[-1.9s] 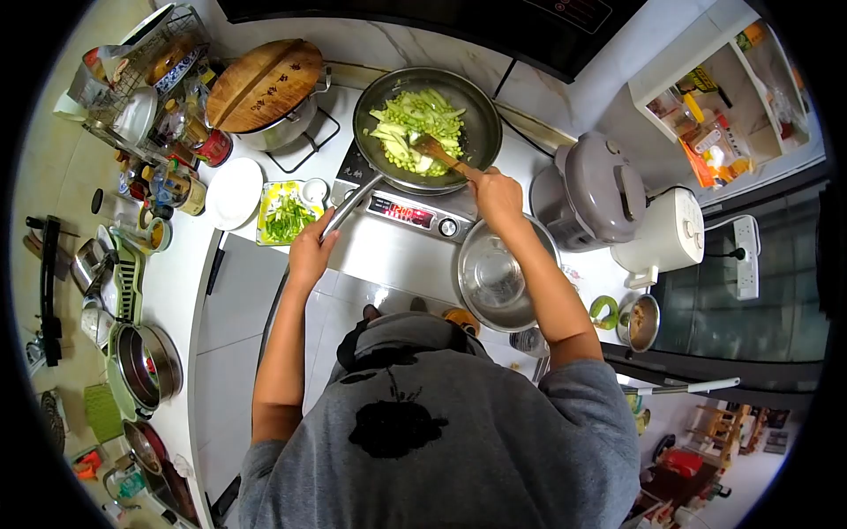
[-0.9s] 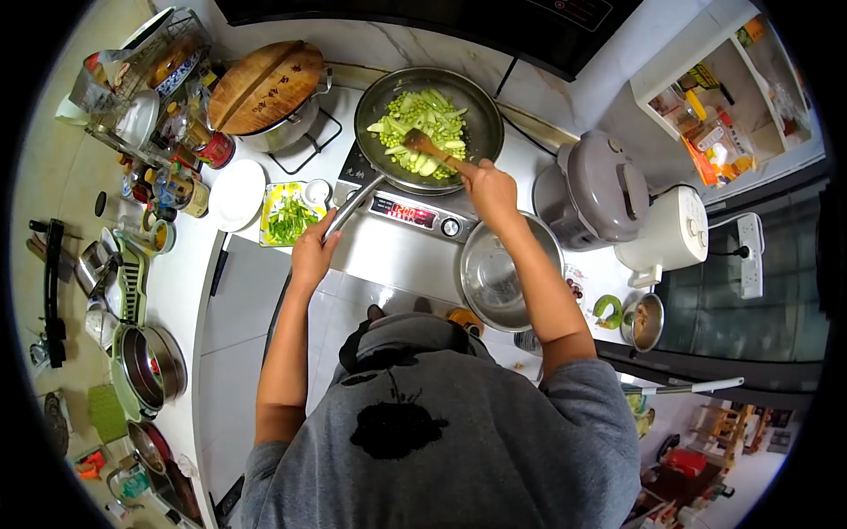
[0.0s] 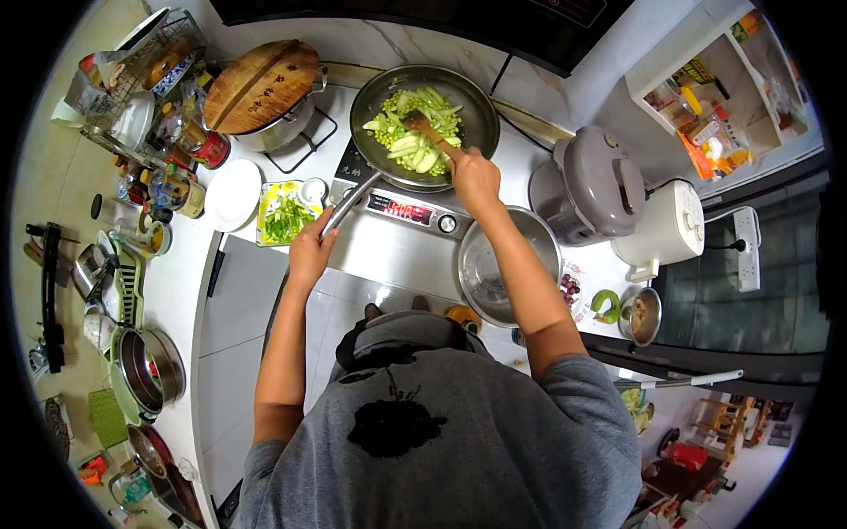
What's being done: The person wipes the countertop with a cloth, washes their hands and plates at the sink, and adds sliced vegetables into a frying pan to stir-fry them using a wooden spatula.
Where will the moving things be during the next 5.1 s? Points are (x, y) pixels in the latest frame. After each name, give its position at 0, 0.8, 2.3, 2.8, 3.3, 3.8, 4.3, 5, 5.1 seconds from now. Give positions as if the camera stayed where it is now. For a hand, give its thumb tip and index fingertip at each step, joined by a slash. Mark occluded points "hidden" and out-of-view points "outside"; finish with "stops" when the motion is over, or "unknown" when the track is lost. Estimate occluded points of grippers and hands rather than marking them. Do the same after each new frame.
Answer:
wooden spatula: (431, 134) (422, 129) (448, 136) (450, 149) (442, 111) (477, 159) (447, 126) (452, 109) (441, 120)
right hand: (455, 163)/(445, 145) (448, 154)/(436, 142) (469, 141)/(471, 145) (474, 165)/(476, 164) (457, 126)/(459, 133) (505, 161)/(508, 165) (465, 140)/(463, 135) (461, 123)/(463, 119) (454, 135)/(454, 131)

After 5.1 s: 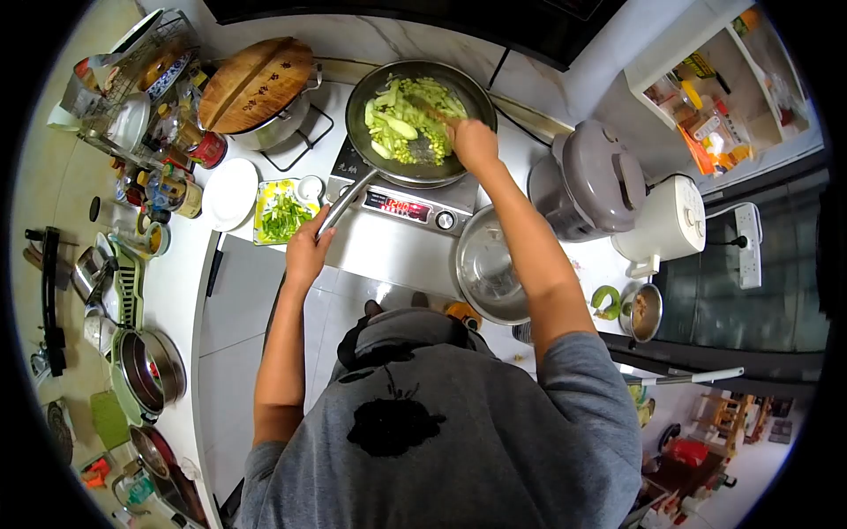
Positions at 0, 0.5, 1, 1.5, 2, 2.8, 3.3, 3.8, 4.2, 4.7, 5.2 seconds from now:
wooden spatula: (437, 115) (415, 141) (439, 125) (443, 120) (421, 124) (422, 124) (441, 123) (456, 105) (458, 128) (444, 115) (483, 143)
right hand: (450, 131)/(451, 126) (434, 150)/(442, 158) (456, 137)/(453, 131) (457, 131)/(461, 131) (445, 146)/(433, 130) (452, 146)/(434, 128) (464, 140)/(449, 127) (472, 116)/(464, 106) (479, 140)/(477, 134) (449, 120)/(452, 120) (506, 148)/(512, 150)

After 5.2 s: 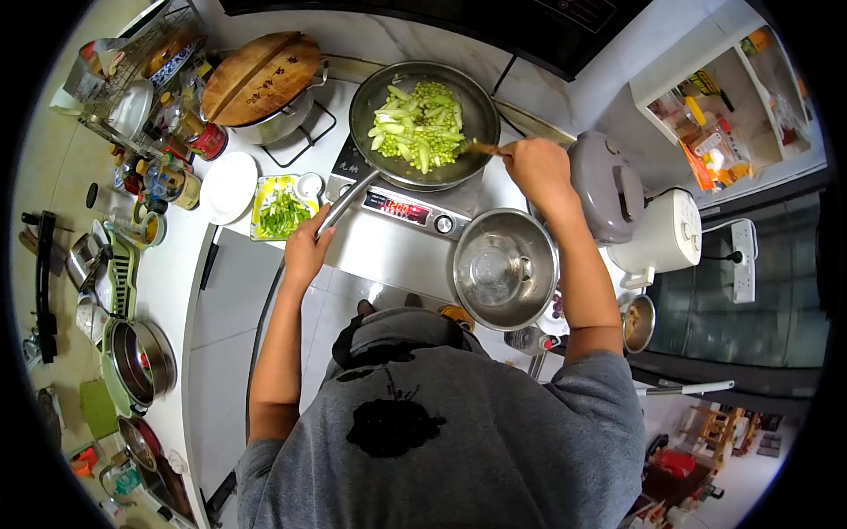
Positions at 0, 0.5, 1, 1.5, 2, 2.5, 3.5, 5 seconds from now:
wooden spatula: (487, 149) (465, 114) (463, 170) (444, 122) (410, 151) (439, 128) (458, 138) (440, 144)
right hand: (510, 156)/(516, 158) (475, 129)/(479, 129) (479, 175)/(479, 173) (455, 138)/(454, 130) (434, 169)/(432, 165) (452, 155)/(452, 146) (472, 164)/(466, 143) (469, 164)/(466, 161)

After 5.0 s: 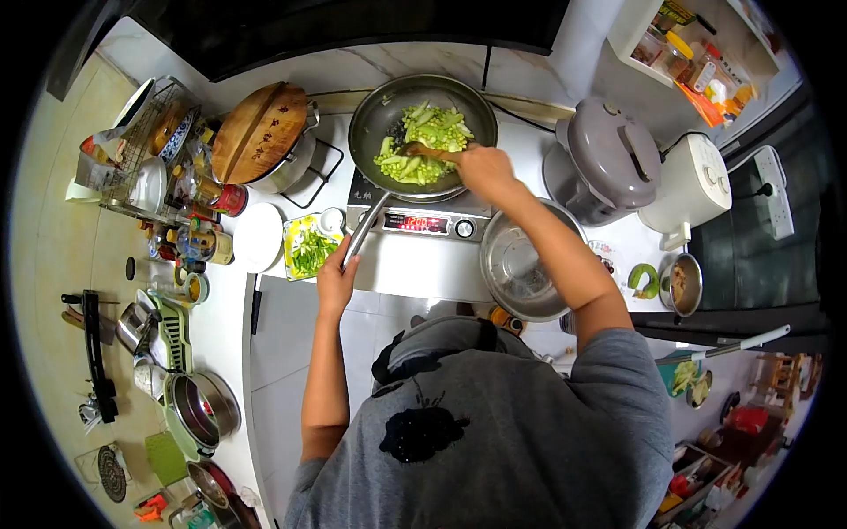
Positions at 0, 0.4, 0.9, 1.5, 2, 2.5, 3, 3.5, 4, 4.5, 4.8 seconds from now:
wooden spatula: (435, 153) (447, 158) (481, 143) (460, 170) (448, 124) (419, 162) (434, 137) (444, 142) (461, 146) (443, 129) (488, 133)
right hand: (469, 165)/(465, 163) (472, 167)/(474, 170) (508, 145)/(510, 147) (487, 167)/(488, 167) (461, 137)/(458, 132) (447, 173)/(446, 175) (448, 152)/(442, 138) (467, 154)/(469, 158) (482, 158)/(473, 153) (464, 143)/(460, 133) (521, 137)/(515, 127)

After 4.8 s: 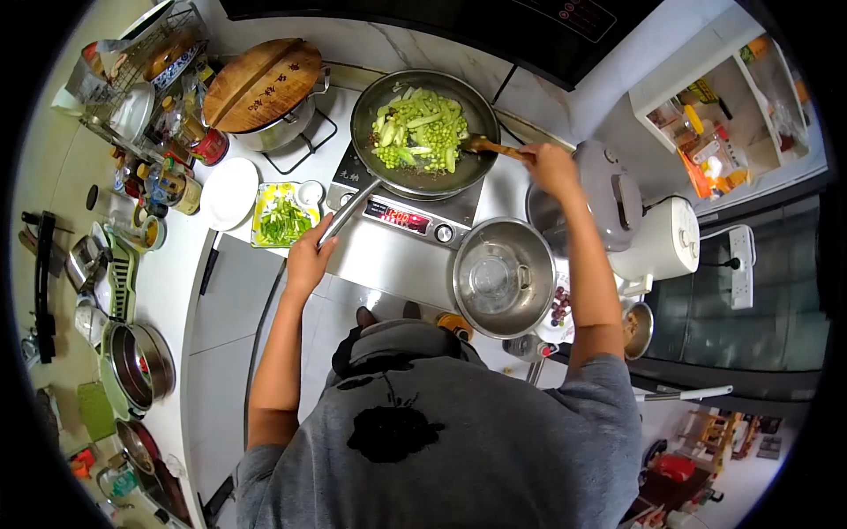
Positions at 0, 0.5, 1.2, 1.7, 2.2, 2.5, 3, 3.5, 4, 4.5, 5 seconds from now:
wooden spatula: (495, 148) (435, 138) (451, 134) (464, 163) (446, 161) (419, 143) (421, 172) (422, 173) (421, 179) (449, 189) (458, 179)
round white plate: (229, 193) (229, 193) (229, 193) (229, 193) (229, 193) (229, 193) (229, 193) (229, 193) (230, 194) (223, 210) (228, 320)
left hand: (335, 241)/(328, 217) (334, 240)/(328, 217) (334, 240)/(329, 216) (334, 240)/(329, 217) (333, 240)/(328, 217) (334, 241)/(329, 218) (334, 241)/(328, 219) (232, 234)/(239, 235) (230, 221)/(238, 220) (224, 239)/(228, 237) (241, 352)/(243, 347)
right hand: (526, 160)/(522, 150) (469, 158)/(452, 143) (479, 159)/(477, 148) (487, 202)/(480, 173) (471, 197)/(460, 168) (449, 174)/(432, 149) (455, 215)/(442, 186) (454, 212)/(443, 188) (453, 218)/(448, 196) (467, 219)/(469, 207) (478, 209)/(479, 187)

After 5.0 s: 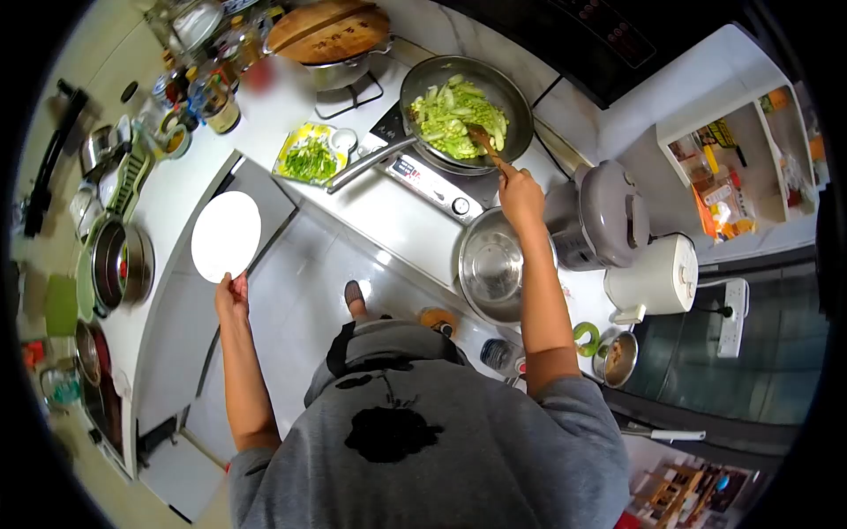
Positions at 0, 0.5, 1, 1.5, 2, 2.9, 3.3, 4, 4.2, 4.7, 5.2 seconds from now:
wooden spatula: (491, 151) (472, 188) (472, 188) hidden hidden hidden hidden hidden hidden hidden hidden
round white plate: (226, 237) (191, 349) (151, 438) (131, 466) (106, 458) (81, 423) (76, 424) (77, 420) (76, 421) (81, 435) (73, 427)
left hand: (228, 273)/(231, 270) (213, 372)/(214, 364) (179, 446)/(178, 441) (159, 475)/(159, 471) (132, 471)/(132, 468) (97, 431)/(98, 429) (93, 434)/(93, 432) (94, 432)/(95, 430) (93, 434)/(94, 432) (96, 447)/(99, 449) (88, 437)/(89, 437)
right hand: (502, 183)/(507, 164) (376, 233)/(370, 212) (190, 350)/(189, 340) (126, 395)/(110, 387) (91, 396)/(77, 386) (83, 408)/(77, 399) (97, 427)/(92, 425) (82, 407)/(80, 405) (76, 372)/(75, 361) (78, 375)/(80, 359) (71, 336)/(69, 328)

